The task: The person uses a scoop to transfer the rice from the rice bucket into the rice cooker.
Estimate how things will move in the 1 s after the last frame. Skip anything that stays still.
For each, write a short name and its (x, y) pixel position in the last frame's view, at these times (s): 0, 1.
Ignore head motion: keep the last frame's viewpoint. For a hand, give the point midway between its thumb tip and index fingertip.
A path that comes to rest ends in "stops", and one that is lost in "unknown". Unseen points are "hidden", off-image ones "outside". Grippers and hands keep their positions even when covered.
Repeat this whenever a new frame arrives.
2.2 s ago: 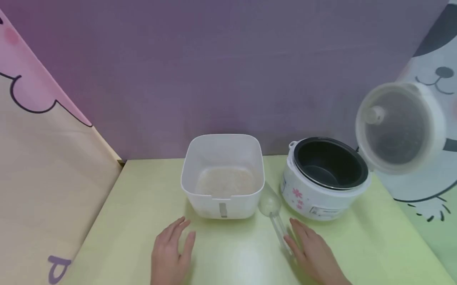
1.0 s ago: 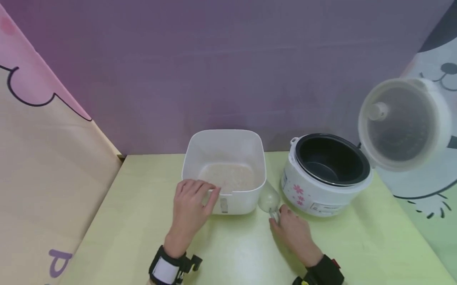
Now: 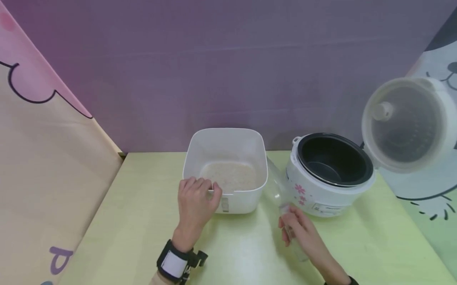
clear plastic scoop: (281, 196) (244, 153)
right hand: (284, 213) (263, 154)

